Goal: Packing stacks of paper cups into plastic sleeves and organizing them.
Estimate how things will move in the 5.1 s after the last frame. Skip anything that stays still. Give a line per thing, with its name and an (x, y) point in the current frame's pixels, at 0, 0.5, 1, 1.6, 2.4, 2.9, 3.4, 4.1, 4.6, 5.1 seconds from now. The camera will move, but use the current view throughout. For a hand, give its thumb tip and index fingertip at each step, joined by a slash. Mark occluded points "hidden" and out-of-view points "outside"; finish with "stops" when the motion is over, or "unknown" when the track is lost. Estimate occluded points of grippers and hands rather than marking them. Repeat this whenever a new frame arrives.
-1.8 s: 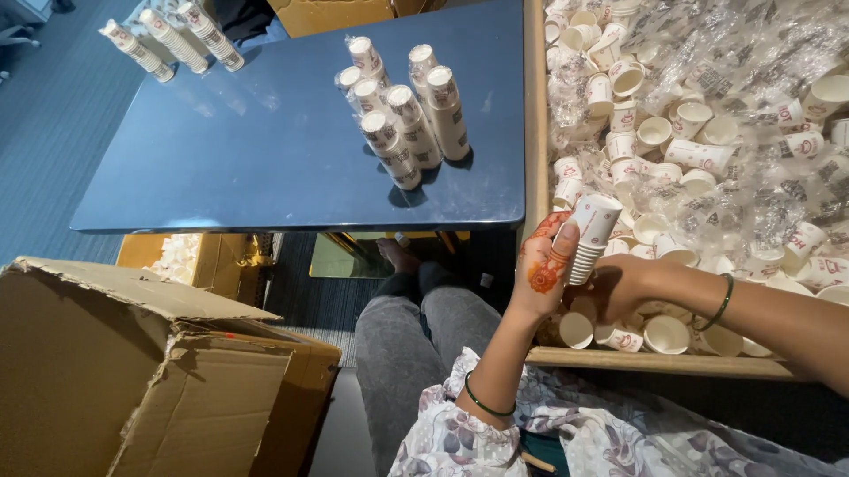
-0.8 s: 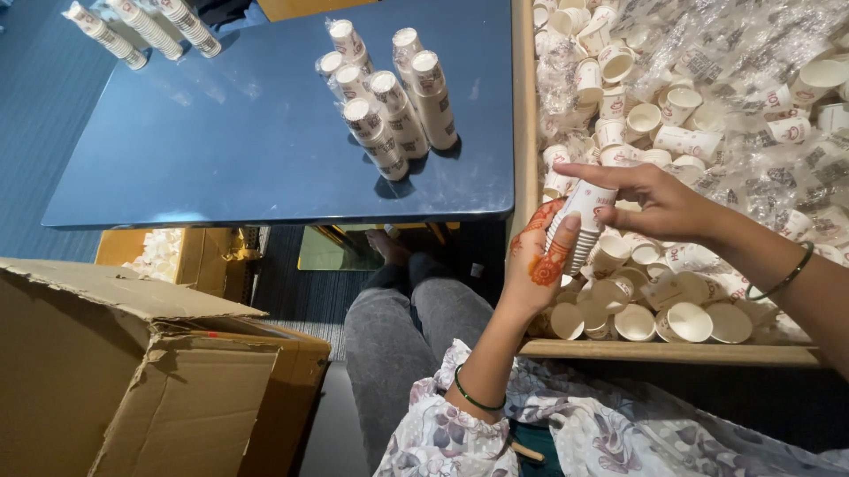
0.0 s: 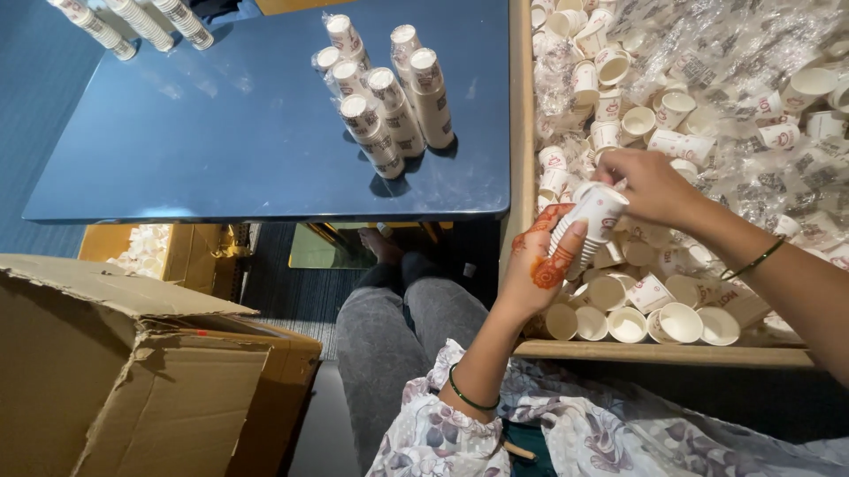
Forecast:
tall stack of white paper cups: (588, 229) (575, 218) (585, 201) (596, 207) (586, 200) (591, 201) (600, 200) (601, 189) (601, 190) (584, 195)
nested white paper cups: hidden (582, 169) (598, 174) (609, 181) (599, 166) (608, 169) (620, 176) hidden hidden hidden
nested white paper cups: hidden hidden hidden hidden hidden (647, 119) (656, 120) (618, 155) (622, 154) hidden
white paper cup: hidden hidden hidden hidden hidden hidden hidden hidden (631, 111) (592, 146)
left hand: (581, 224)/(580, 209) (562, 211)/(548, 186) (569, 224)/(571, 175) (573, 229)/(580, 181) (570, 222)/(563, 173) (574, 224)/(569, 175) (579, 229)/(577, 184) (580, 238)/(574, 178) (580, 237)/(572, 180) (584, 233)/(563, 180)
right hand: (602, 208)/(606, 193) (648, 160)/(625, 131) (627, 219)/(630, 195) (686, 138)/(682, 100) (646, 211)/(645, 208) (651, 161)/(637, 109) (702, 95)/(620, 118) (606, 201)/(609, 182) (654, 121)/(659, 120) (623, 164)/(622, 152)

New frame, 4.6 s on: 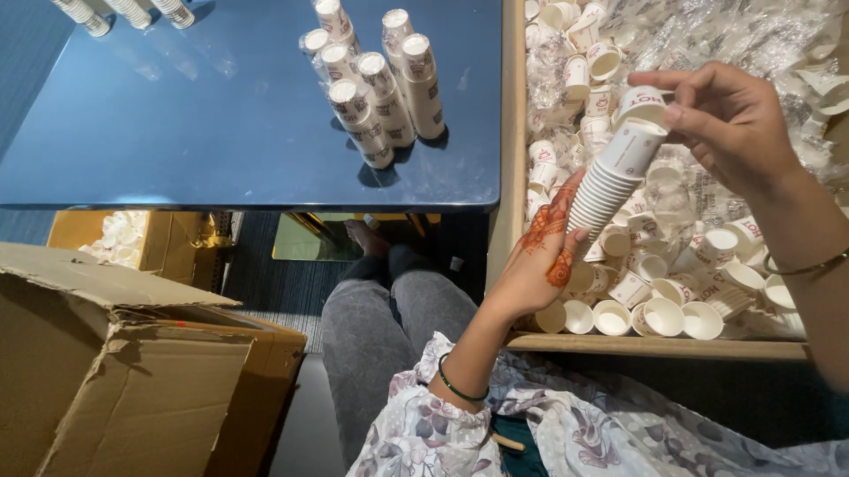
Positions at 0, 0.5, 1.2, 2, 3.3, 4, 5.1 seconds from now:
tall stack of white paper cups: (608, 186) (590, 190) (574, 208) (590, 207) (598, 211) (594, 206) (597, 199)
white paper cup: (641, 107) (601, 141) (589, 150) hidden hidden hidden hidden
left hand: (583, 232)/(579, 175) (589, 229)/(568, 174) (573, 218)/(558, 163) (582, 216)/(571, 164) (589, 226)/(581, 174) (584, 223)/(575, 171) (585, 218)/(572, 167)
right hand: (663, 119)/(668, 118) (631, 161)/(631, 147) (607, 183)/(610, 175) (582, 216)/(573, 197) (637, 150)/(597, 126) (563, 235)/(560, 223) (650, 145)/(652, 142)

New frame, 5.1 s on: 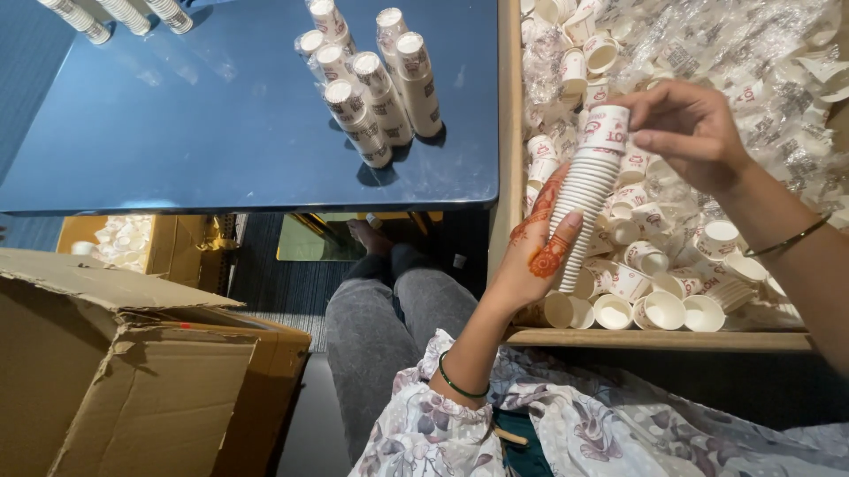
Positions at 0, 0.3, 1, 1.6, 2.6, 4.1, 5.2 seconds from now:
tall stack of white paper cups: (588, 195) (544, 167) (432, 122) (414, 120) (416, 139) stops
clear printed plastic sleeve: hidden hidden hidden hidden hidden (615, 106) (587, 131)
left hand: (575, 213)/(563, 163) (551, 204)/(522, 150) (459, 150)/(413, 134) (445, 148)/(411, 132) (461, 187)/(432, 175) (587, 281)/(593, 232) (589, 284)/(590, 237)
right hand: (640, 139)/(641, 136) (662, 119)/(651, 102) (630, 129)/(630, 109) (625, 135)/(625, 112) (621, 128)/(625, 109) (655, 114)/(645, 86) (606, 151)/(599, 134)

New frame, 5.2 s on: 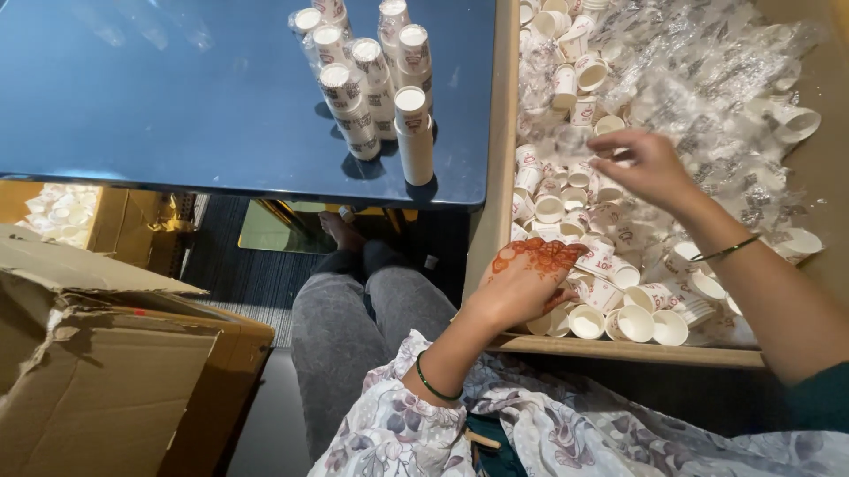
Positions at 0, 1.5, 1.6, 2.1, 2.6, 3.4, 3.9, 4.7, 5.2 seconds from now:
tall stack of white paper cups: (414, 138) (414, 138) (414, 138) (414, 138) (414, 138) (414, 138) (414, 138) (440, 146) (395, 204)
clear printed plastic sleeve: (578, 143) (498, 266) (498, 250) (556, 265) (507, 303) (504, 209) (430, 90) (442, 135) (394, 204)
left hand: (575, 295)/(579, 249) (444, 224)/(430, 206) (443, 229)/(415, 210) (473, 234)/(450, 215) (451, 232)/(461, 234) (425, 226)/(425, 233) (416, 171)/(401, 144) (429, 195)/(417, 168) (441, 202)/(422, 181)
right hand: (595, 165)/(590, 148) (517, 208)/(482, 202) (487, 226)/(454, 216) (530, 218)/(556, 217) (523, 268)/(507, 250) (492, 187)/(481, 194) (430, 95)/(431, 103) (447, 151)/(456, 144) (438, 141)/(436, 148)

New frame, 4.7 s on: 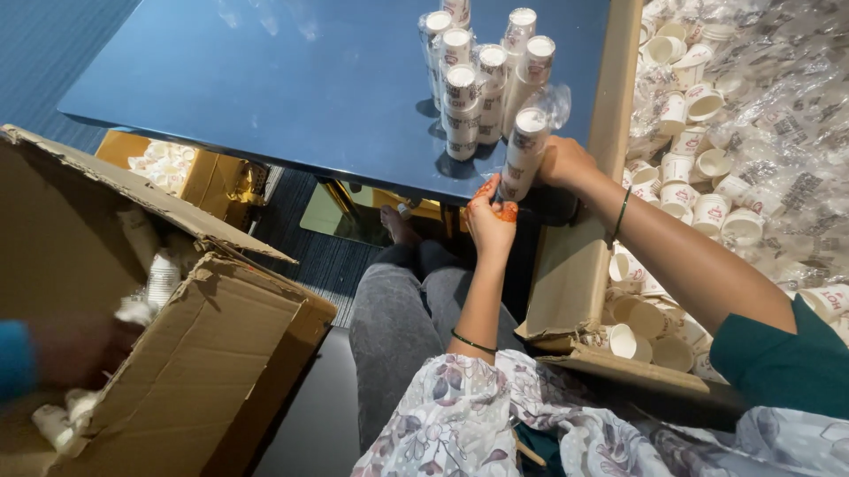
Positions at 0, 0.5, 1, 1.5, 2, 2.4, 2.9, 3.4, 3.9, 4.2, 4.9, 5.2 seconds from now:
tall stack of white paper cups: (523, 156) (476, 207) (605, 306) (607, 339) (578, 368) (570, 349) (599, 364) (534, 233) (488, 119) (495, 99) (503, 57) (500, 67)
clear printed plastic sleeve: (528, 146) (483, 206) (639, 302) (647, 336) (608, 367) (601, 349) (626, 370) (546, 235) (492, 117) (497, 98) (504, 56) (500, 67)
sleeved stack of paper cups: (462, 114) (462, 114) (462, 114) (462, 114) (462, 114) (462, 114) (462, 114) (462, 114) (462, 114) (455, 96) (440, 42) (437, 53)
sleeved stack of paper cups: (491, 95) (491, 95) (491, 95) (491, 95) (491, 95) (491, 95) (491, 95) (491, 95) (491, 95) (494, 49) (513, 3) outside
sleeved stack of paper cups: (529, 80) (529, 80) (529, 80) (529, 80) (529, 80) (529, 80) (529, 80) (529, 80) (529, 80) (536, 84) (540, 41) (530, 55)
sleeved stack of paper cups: (456, 52) (456, 52) (456, 52) (456, 52) (456, 52) (456, 52) (456, 52) (456, 52) (456, 52) (459, 47) (472, 54) (468, 65)
sleeved stack of paper cups: (519, 37) (519, 37) (519, 37) (519, 37) (519, 37) (519, 37) (519, 37) (519, 37) (519, 37) (523, 29) outside outside
sleeved stack of paper cups: (456, 12) (456, 12) (456, 12) (456, 12) (456, 12) (456, 12) (456, 12) (456, 12) (456, 12) (456, 6) outside outside
sleeved stack of paper cups: (435, 40) (435, 40) (435, 40) (435, 40) (435, 40) (435, 40) (435, 40) (435, 40) (435, 40) (435, 26) outside outside
left hand: (506, 203)/(498, 175) (522, 211)/(506, 188) (548, 228)/(546, 197) (548, 251)/(555, 250) (524, 259)/(568, 284) (486, 254)/(528, 247) (529, 242)/(536, 244) (549, 227)/(510, 193) (509, 150)/(442, 147) (517, 133)/(425, 127) (527, 107)/(429, 105) (560, 179)/(507, 147)
right hand: (530, 162)/(538, 156) (529, 151)/(525, 158) (562, 193)/(551, 199) (605, 202)/(587, 215) (589, 202)/(582, 215) (581, 233)/(573, 232) (573, 229)/(563, 225) (594, 191)/(594, 177) (593, 191)/(593, 179) (595, 194)/(596, 180) (641, 166)/(648, 152) (670, 145)/(673, 138)

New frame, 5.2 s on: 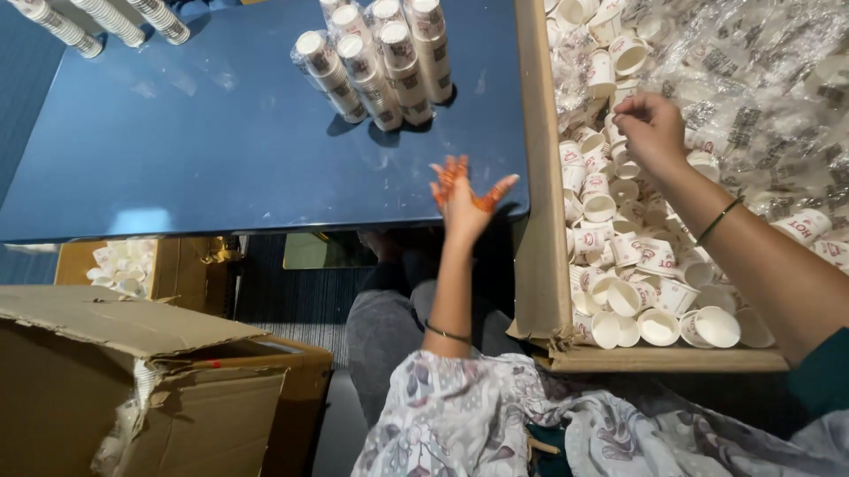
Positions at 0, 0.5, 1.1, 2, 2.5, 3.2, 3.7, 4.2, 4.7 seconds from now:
short stack of white paper cups: hidden hidden hidden hidden (661, 198) (614, 219) (559, 243) (618, 276) (634, 295)
left hand: (512, 178)/(454, 155) (637, 276)/(636, 260) (627, 282)/(603, 212) (651, 324)/(647, 264) (632, 308)/(624, 247) (643, 311)/(624, 249) (574, 266)/(553, 220) (625, 299)/(609, 247) (637, 324)/(629, 267)
right hand: (616, 118)/(617, 111) (571, 219)/(570, 205) (605, 252)/(583, 231) (671, 104)/(702, 77) (682, 187)/(662, 168) (637, 156)/(617, 159) (663, 286)/(635, 264) (603, 295)/(572, 254) (633, 265)/(600, 218)

